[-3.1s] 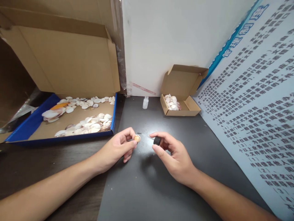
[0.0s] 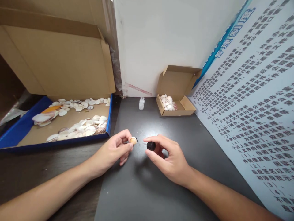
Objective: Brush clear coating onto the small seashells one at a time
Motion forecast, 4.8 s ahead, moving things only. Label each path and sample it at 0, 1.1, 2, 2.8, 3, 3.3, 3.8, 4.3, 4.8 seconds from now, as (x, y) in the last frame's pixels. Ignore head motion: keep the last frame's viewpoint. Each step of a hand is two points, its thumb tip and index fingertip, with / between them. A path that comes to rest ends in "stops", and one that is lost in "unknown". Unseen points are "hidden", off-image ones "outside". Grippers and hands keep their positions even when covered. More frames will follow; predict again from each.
black bottle cap with applicator brush: (147, 145) (150, 144) (150, 139) (151, 139) (149, 143) (149, 145) (151, 146) (149, 143) (143, 137)
right hand: (147, 152)/(142, 144) (148, 150)/(145, 143) (150, 148)/(145, 140) (151, 148)/(145, 141) (151, 148)/(144, 142) (150, 150)/(143, 145) (150, 151)/(144, 147) (150, 150)/(143, 146) (147, 156)/(139, 135)

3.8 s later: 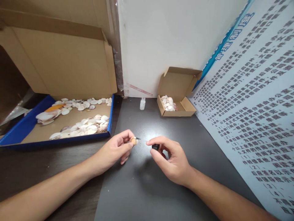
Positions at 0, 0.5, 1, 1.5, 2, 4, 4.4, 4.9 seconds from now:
small orange and white seashell: (134, 141) (134, 141) (135, 142) (139, 150) (141, 153) (141, 153) (141, 147) (136, 133)
black bottle cap with applicator brush: (152, 145) (150, 143) (144, 136) (142, 134) (140, 135) (145, 135) (144, 132) (156, 120)
left hand: (139, 142)/(133, 145) (138, 142)/(133, 145) (136, 146)/(136, 146) (140, 154)/(140, 155) (144, 156)/(142, 160) (140, 155)/(138, 156) (140, 152)/(140, 151) (139, 135)/(137, 138)
right hand: (151, 150)/(145, 146) (150, 150)/(144, 146) (147, 155)/(140, 134) (146, 153)/(136, 137) (145, 149)/(134, 138) unknown

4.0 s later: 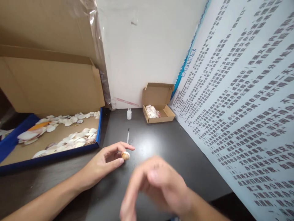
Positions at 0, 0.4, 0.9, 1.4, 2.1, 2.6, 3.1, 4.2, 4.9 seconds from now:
small orange and white seashell: (125, 156) (124, 150) (120, 139) (120, 142) (121, 146) stops
black bottle cap with applicator brush: (128, 140) (127, 137) (138, 127) (137, 138) (135, 140) (134, 142) (134, 139) stops
left hand: (124, 157)/(123, 160) (123, 154)/(123, 154) (122, 140)/(121, 144) (122, 141)/(119, 149) (123, 147)/(120, 151) stops

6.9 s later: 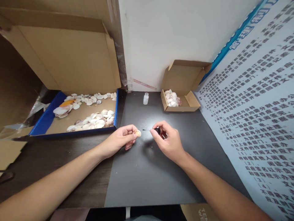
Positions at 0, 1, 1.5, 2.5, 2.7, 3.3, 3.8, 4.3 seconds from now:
black bottle cap with applicator brush: (154, 131) (153, 131) (152, 131) (150, 87) (151, 87) (155, 86) (156, 128) (153, 132)
right hand: (151, 132)/(152, 133) (150, 133)/(151, 133) (152, 131)/(153, 130) (147, 88)/(147, 88) (147, 86)/(149, 88) (153, 82)/(154, 85) (157, 129)/(157, 127) (152, 135)/(152, 132)

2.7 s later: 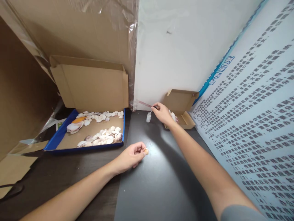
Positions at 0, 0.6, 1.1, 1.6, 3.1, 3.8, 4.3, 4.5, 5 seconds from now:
black bottle cap with applicator brush: (155, 108) (158, 108) (162, 143) (159, 147) (161, 150) (162, 149) (162, 149) (162, 147) (162, 145)
right hand: (151, 107)/(152, 108) (157, 104)/(157, 107) (163, 144)/(162, 142) (159, 150)/(158, 147) (160, 152)/(161, 150) (160, 151)/(161, 148) (160, 151)/(161, 149) (160, 151)/(161, 148) (161, 149)/(162, 148)

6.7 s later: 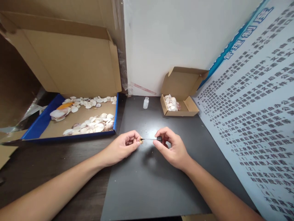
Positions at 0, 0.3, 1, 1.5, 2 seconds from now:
black bottle cap with applicator brush: (156, 139) (156, 137) (155, 141) (158, 127) (160, 128)
right hand: (155, 140)/(157, 138) (155, 140)/(158, 138) (152, 143)/(155, 140) (158, 130)/(159, 128) (157, 131)/(158, 131)

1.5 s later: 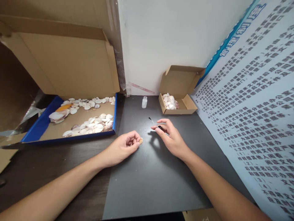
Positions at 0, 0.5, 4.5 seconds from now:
right hand: (157, 128)/(158, 126) (156, 130)/(157, 129) outside

